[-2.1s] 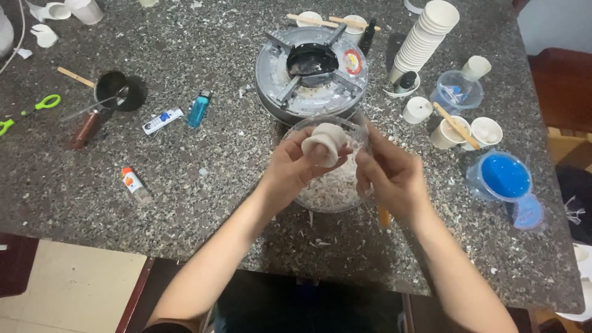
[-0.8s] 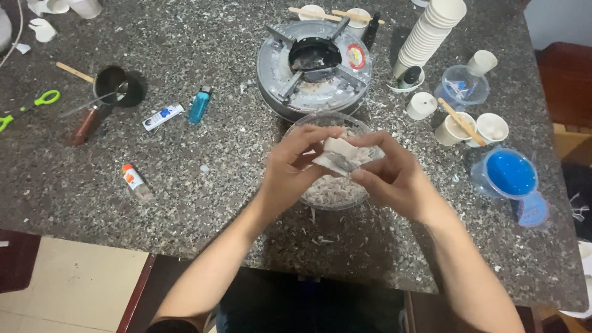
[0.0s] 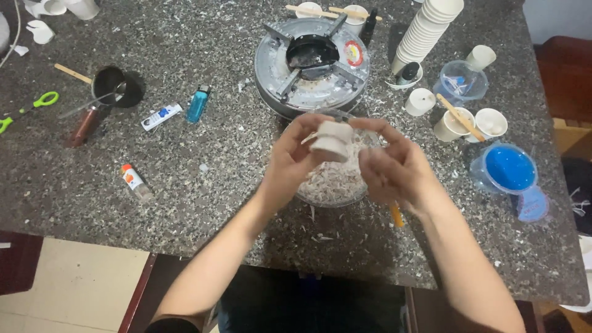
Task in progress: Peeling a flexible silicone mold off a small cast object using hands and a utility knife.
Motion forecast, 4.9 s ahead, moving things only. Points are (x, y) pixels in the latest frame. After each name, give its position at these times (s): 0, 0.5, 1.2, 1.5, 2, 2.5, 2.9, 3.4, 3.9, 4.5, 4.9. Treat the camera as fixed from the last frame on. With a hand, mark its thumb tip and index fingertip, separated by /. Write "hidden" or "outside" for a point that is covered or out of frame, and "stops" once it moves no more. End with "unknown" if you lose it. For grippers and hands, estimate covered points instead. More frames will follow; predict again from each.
small white molded piece: (332, 141) (325, 139) (334, 149) (334, 151) stops
knife with yellow-orange handle: (379, 176) (366, 163) (360, 174) (361, 182) (362, 180) (361, 178) (359, 179) (362, 175) (361, 178) (362, 186) (363, 190)
left hand: (339, 155)/(333, 124) (330, 145)/(328, 122) (344, 167)/(337, 133) (343, 165)/(337, 130) (347, 173)/(340, 135) (345, 170)/(339, 133) (341, 166)/(335, 134) (342, 162)/(342, 127) (345, 163)/(341, 139) (337, 159)/(337, 127) (336, 166)/(337, 131)
right hand: (369, 158)/(352, 130) (358, 149)/(346, 172) (351, 171)/(344, 136) (352, 180)/(345, 140) (354, 175)/(348, 145) (352, 173)/(345, 141) (349, 174)/(343, 142) (352, 169)/(344, 139) (351, 172)/(344, 134) (353, 176)/(344, 130) (352, 182)/(340, 130)

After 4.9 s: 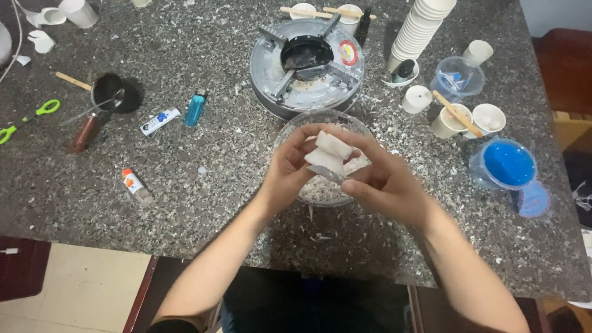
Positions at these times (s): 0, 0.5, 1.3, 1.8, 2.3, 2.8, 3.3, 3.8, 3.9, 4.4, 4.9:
small white molded piece: (329, 153) (334, 157) (329, 153) (324, 146) (326, 149) (324, 146) (314, 135) (319, 134) (320, 129) (317, 129) (308, 134)
knife with yellow-orange handle: (356, 189) (357, 180) (356, 182) (357, 178) (358, 177) (360, 180) (368, 179) (364, 177) (367, 171) (369, 167) (371, 172)
left hand: (330, 165)/(329, 130) (340, 170)/(338, 138) (334, 167)/(334, 138) (328, 161)/(325, 133) (333, 165)/(329, 132) (332, 161)/(326, 118) (320, 135)/(312, 109) (278, 114)/(321, 113) (319, 138)/(323, 109) (328, 149)/(296, 93) (328, 153)/(317, 112)
right hand: (345, 182)/(331, 130) (347, 176)/(335, 141) (348, 174)/(331, 142) (347, 173)/(332, 134) (345, 171)/(337, 140) (348, 170)/(336, 142) (352, 155)/(339, 120) (354, 142)/(331, 149) (359, 138)/(336, 141) (369, 132)/(335, 136) (351, 150)/(345, 135)

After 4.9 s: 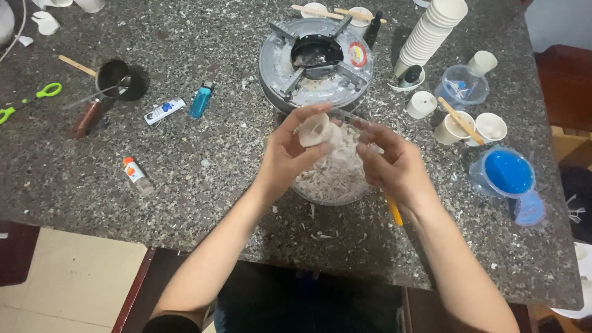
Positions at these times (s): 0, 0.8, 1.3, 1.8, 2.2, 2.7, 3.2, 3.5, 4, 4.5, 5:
small white molded piece: (318, 131) (322, 128) (328, 134) (338, 137) (328, 135) (332, 141) (337, 150) (333, 148) (329, 138) (328, 143) (320, 133)
knife with yellow-orange handle: (378, 172) (372, 159) (356, 168) (356, 168) (373, 164) (364, 173) (368, 175) (357, 177) (351, 167) (359, 154) (351, 159)
left hand: (336, 152)/(328, 110) (335, 138)/(317, 112) (316, 123)/(343, 126) (324, 144)/(340, 120) (341, 157)/(330, 104) (343, 156)/(315, 89) (353, 170)/(330, 101) (346, 166)/(327, 102) (339, 155)/(319, 94) (342, 164)/(323, 104) (329, 153)/(304, 95)
right hand: (359, 149)/(354, 134) (372, 139)/(344, 145) (339, 163)/(341, 124) (345, 161)/(348, 132) (370, 145)/(355, 129) (351, 167)/(343, 134) (354, 163)/(351, 141) (345, 173)/(347, 141) (336, 164)/(333, 124) (348, 138)/(335, 133) (338, 152)/(323, 118)

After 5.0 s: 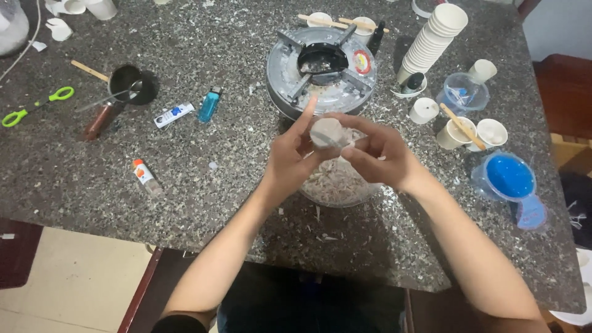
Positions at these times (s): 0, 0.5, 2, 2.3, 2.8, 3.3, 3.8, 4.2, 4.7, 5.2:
small white molded piece: (327, 134) (331, 138) (326, 156) (325, 157) (319, 157) (314, 159) (314, 157) stops
knife with yellow-orange handle: (358, 159) (363, 152) (344, 184) (342, 184) (332, 177) (330, 183) (329, 175) (329, 177) (323, 177) (324, 174)
left hand: (336, 154)/(313, 98) (345, 161)/(329, 101) (308, 146)/(337, 142) (297, 137)/(339, 137) (299, 151)/(321, 122) (303, 144)/(314, 115) (291, 149)/(322, 129) (289, 148)/(324, 134) (294, 150)/(321, 122) (305, 152)/(319, 132)
right hand: (346, 153)/(331, 120) (357, 139)/(341, 126) (326, 183)/(326, 154) (328, 180)/(324, 148) (307, 182)/(322, 156) (305, 189)/(319, 161) (308, 175)/(322, 168) (301, 181)/(318, 162) (299, 180)/(314, 168) (303, 169)/(316, 169)

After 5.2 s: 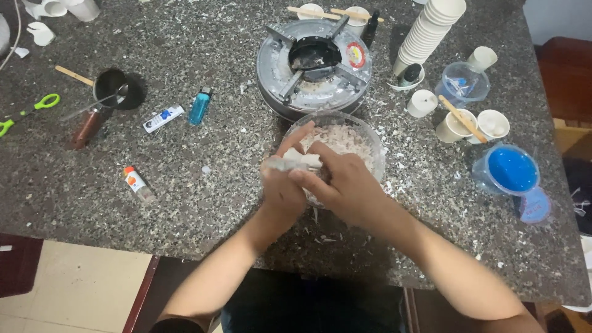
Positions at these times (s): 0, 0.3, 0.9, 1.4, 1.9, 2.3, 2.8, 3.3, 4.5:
small white molded piece: (302, 160) (301, 156) (289, 143) (289, 151) (292, 148) (294, 149) (293, 152) (291, 148) (287, 142)
knife with yellow-orange handle: (317, 179) (313, 167) (316, 160) (305, 179) (310, 173) (310, 173) (316, 169) (314, 173) (310, 174)
left hand: (296, 157)/(310, 134) (283, 155)/(298, 119) (255, 131)/(300, 110) (246, 137)/(306, 114) (256, 132)/(311, 116) (258, 137)/(309, 121) (264, 137)/(311, 124) (256, 132)/(306, 117) (261, 139)/(297, 113)
right hand: (294, 175)/(309, 173) (304, 148)/(302, 172) (310, 148)/(301, 133) (299, 179)/(300, 139) (295, 171)/(296, 145) (301, 170)/(306, 148) (311, 152)/(302, 139) (300, 162)/(290, 131) (300, 150)/(288, 129)

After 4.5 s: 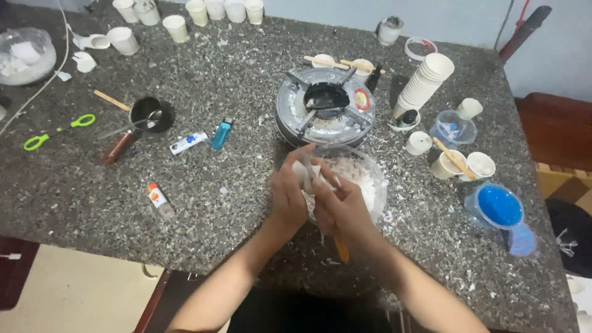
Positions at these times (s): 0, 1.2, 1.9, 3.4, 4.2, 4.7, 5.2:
small white molded piece: (305, 173) (324, 171) (320, 155) (321, 172) (330, 174) (338, 171) (337, 171)
knife with yellow-orange handle: (324, 202) (341, 197) (368, 180) (363, 201) (368, 184) (369, 178) (369, 191)
left hand: (284, 169)/(314, 149) (307, 157)/(326, 157) (313, 152)/(310, 146) (328, 184)/(311, 164) (319, 183)/(325, 142) (344, 186)/(330, 140) (337, 180)/(328, 142)
right hand: (316, 181)/(305, 162) (333, 199)/(332, 163) (367, 153)/(347, 143) (358, 173)/(341, 180) (342, 185)/(345, 164) (369, 166)/(346, 181) (365, 180)/(349, 161)

